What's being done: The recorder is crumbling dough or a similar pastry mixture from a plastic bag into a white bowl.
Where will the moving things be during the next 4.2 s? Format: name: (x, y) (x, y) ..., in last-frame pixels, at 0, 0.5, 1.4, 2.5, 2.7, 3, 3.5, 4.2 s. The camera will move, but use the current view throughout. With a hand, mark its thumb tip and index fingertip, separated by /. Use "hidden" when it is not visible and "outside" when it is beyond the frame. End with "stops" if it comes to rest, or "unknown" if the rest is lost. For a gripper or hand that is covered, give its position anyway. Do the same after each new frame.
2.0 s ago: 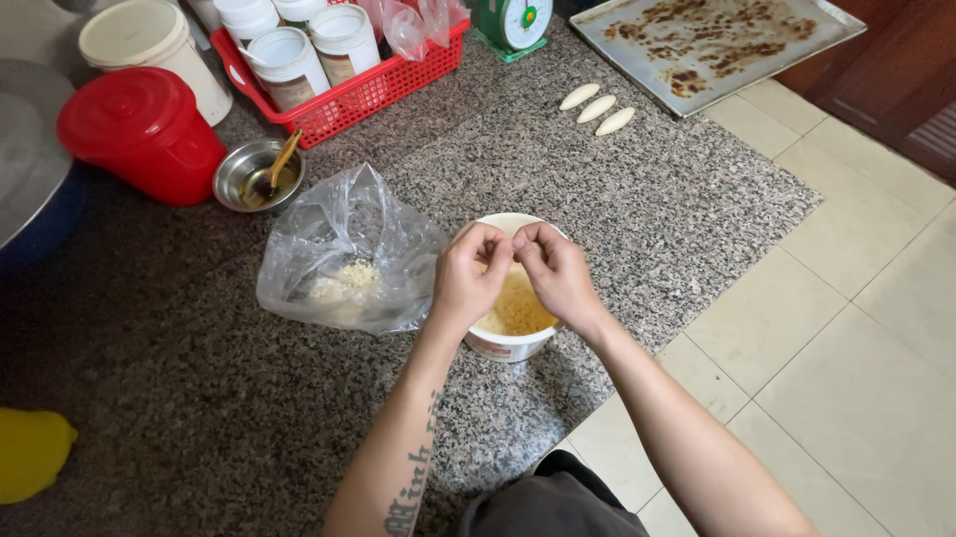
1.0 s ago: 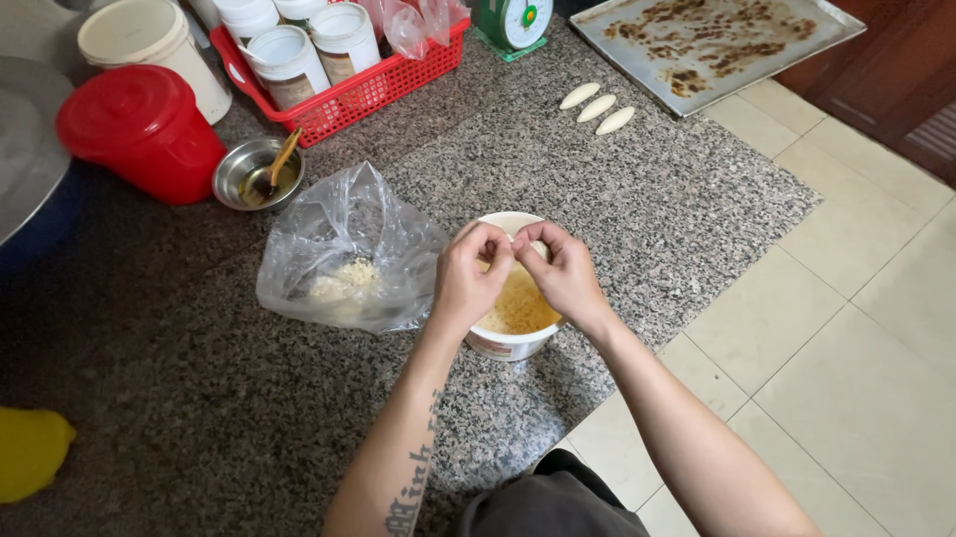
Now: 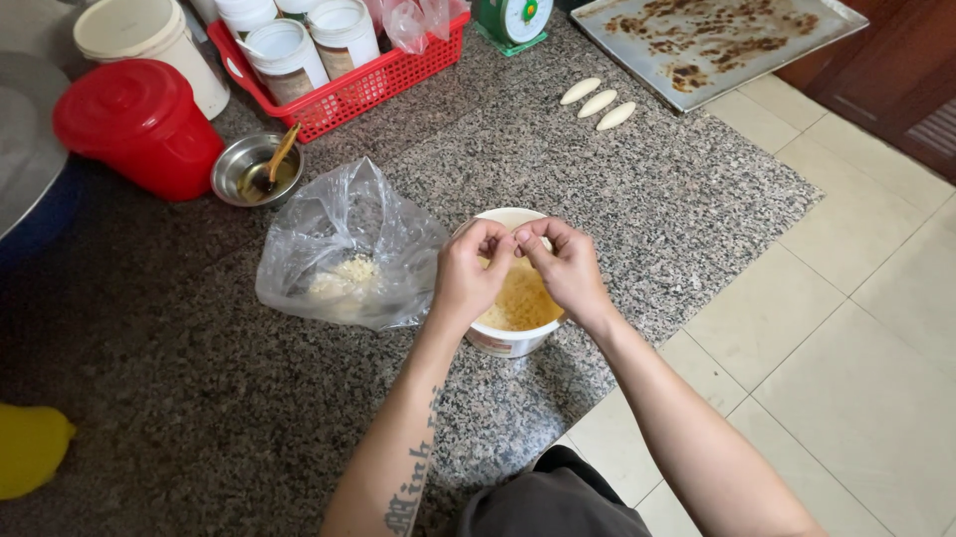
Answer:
left hand: (511, 239)/(510, 244) (490, 228)/(494, 233) (494, 232)/(497, 246) (510, 241)/(509, 241) (493, 231)/(494, 233) (512, 238)/(510, 241) (510, 238)/(509, 240) (518, 243)/(519, 241)
right hand: (519, 228)/(514, 240) (530, 227)/(523, 233) (541, 222)/(525, 234) (523, 229)/(514, 241) (543, 220)/(531, 228) (526, 231)/(522, 236) (524, 230)/(519, 238) (537, 222)/(522, 199)

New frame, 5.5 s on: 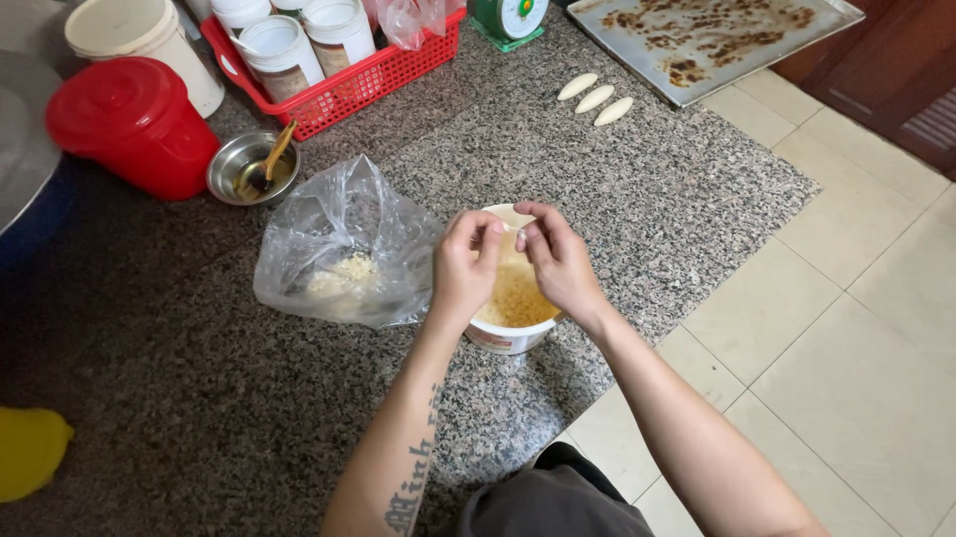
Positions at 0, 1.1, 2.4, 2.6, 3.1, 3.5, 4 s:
small clump of pale dough shreds: (511, 227) (537, 236) (534, 235) (525, 228) (535, 230) (531, 241) (533, 239)
right hand: (532, 230)/(516, 208) (521, 235)/(518, 237) (522, 236)/(517, 237) (525, 228)/(520, 232) (522, 231)/(520, 232) (514, 239)/(514, 239) (517, 237)/(515, 237)

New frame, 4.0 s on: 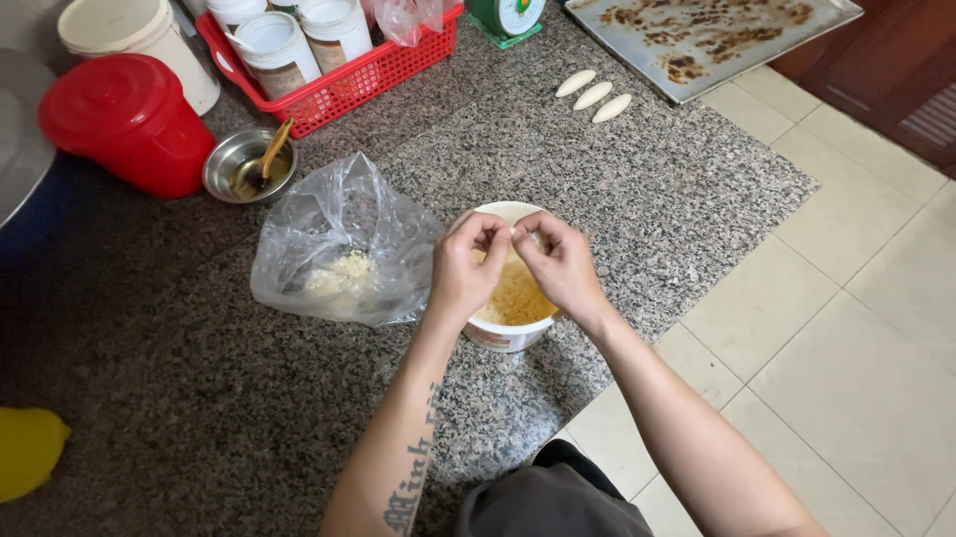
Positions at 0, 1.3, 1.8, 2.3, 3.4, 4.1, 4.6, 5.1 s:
small clump of pale dough shreds: (532, 237) (533, 229) (530, 232) hidden (512, 229) (519, 229) (529, 242) (510, 232)
right hand: (516, 235)/(513, 236) (527, 224)/(522, 231) (521, 230)/(518, 232) (553, 209)/(527, 203) (528, 223)/(511, 226) (527, 224)/(518, 232) (555, 208)/(531, 195) (533, 228)/(517, 211)

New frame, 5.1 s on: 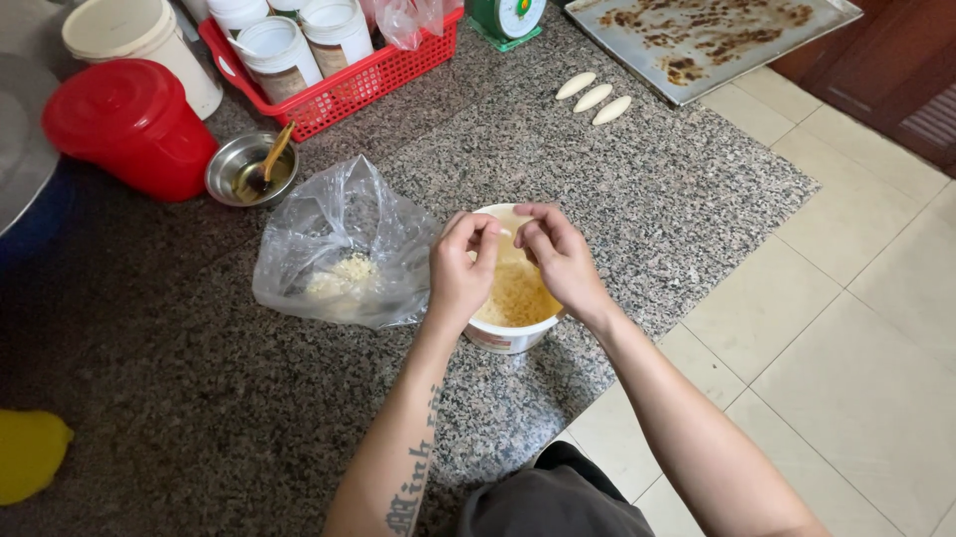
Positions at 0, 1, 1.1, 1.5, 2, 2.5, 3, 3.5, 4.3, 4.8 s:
small clump of pale dough shreds: (509, 233) (538, 239) (538, 240) (542, 235) (532, 242) (515, 226) (511, 230) stops
left hand: (493, 226)/(499, 230) (505, 235)/(504, 238) (506, 236)/(503, 239) (508, 235)/(502, 229) (518, 238)/(516, 224) (492, 224)/(496, 223) (517, 238)/(514, 239) (501, 230)/(502, 234) stops
right hand: (533, 229)/(516, 211) (514, 234)/(514, 235) (518, 234)/(516, 235) (521, 223)/(517, 229) (556, 207)/(533, 196) (531, 229)/(514, 209) (525, 231)/(508, 205) (513, 236)/(507, 239) (513, 233)/(511, 238) (519, 231)/(516, 238)

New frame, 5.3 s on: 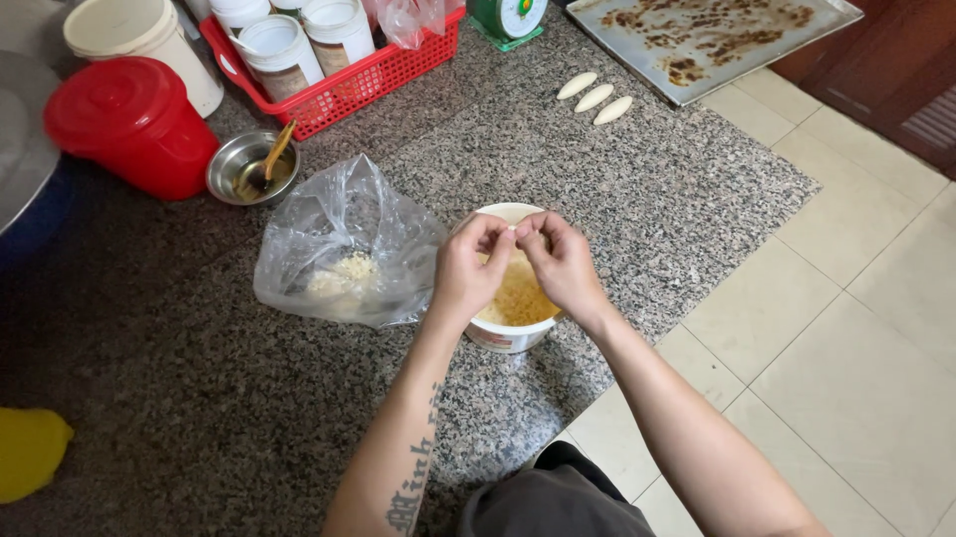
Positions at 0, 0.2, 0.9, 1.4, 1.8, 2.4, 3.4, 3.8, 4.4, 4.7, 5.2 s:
small clump of pale dough shreds: (514, 228) (519, 225) (510, 234) (516, 235) (538, 240) (537, 225) (527, 225) (518, 230) (534, 240) (515, 231) (528, 234)
left hand: (511, 233)/(508, 233) (502, 228)/(500, 227) (496, 224)/(503, 228) (500, 225)/(504, 231) (506, 231)/(503, 234) (490, 224)/(494, 229) (504, 228)/(507, 226) (508, 236)/(509, 231) (493, 225)/(497, 229) (500, 230)/(502, 233) (508, 231)/(505, 231)
right hand: (522, 229)/(518, 233) (528, 223)/(523, 228) (516, 234)/(509, 242) (516, 236)/(513, 239) (514, 235)/(515, 235) (552, 211)/(538, 222) (533, 236)/(519, 205) (519, 234)/(515, 236) (507, 246)/(515, 231) (521, 232)/(517, 235) (516, 228)/(515, 240)

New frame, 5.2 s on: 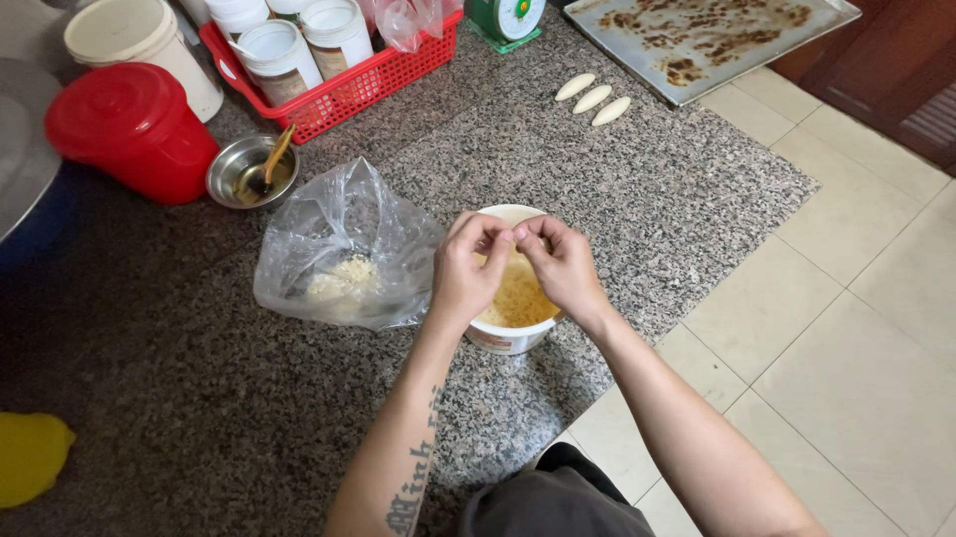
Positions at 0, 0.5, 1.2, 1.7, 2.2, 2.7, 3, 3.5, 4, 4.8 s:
left hand: (507, 232)/(504, 232) (494, 228)/(494, 225) (525, 241)/(524, 238) (521, 238)/(520, 227) (503, 225)/(506, 225) (506, 225)/(509, 226) (509, 229)/(512, 231) stops
right hand: (515, 229)/(514, 241) (511, 241)/(522, 221) (534, 233)/(513, 223) (546, 225)/(523, 218) (535, 243)/(522, 221) (514, 250)/(510, 247) (508, 246)/(508, 248) (524, 229)/(517, 233) (532, 229)/(525, 234) (550, 226)/(537, 207)

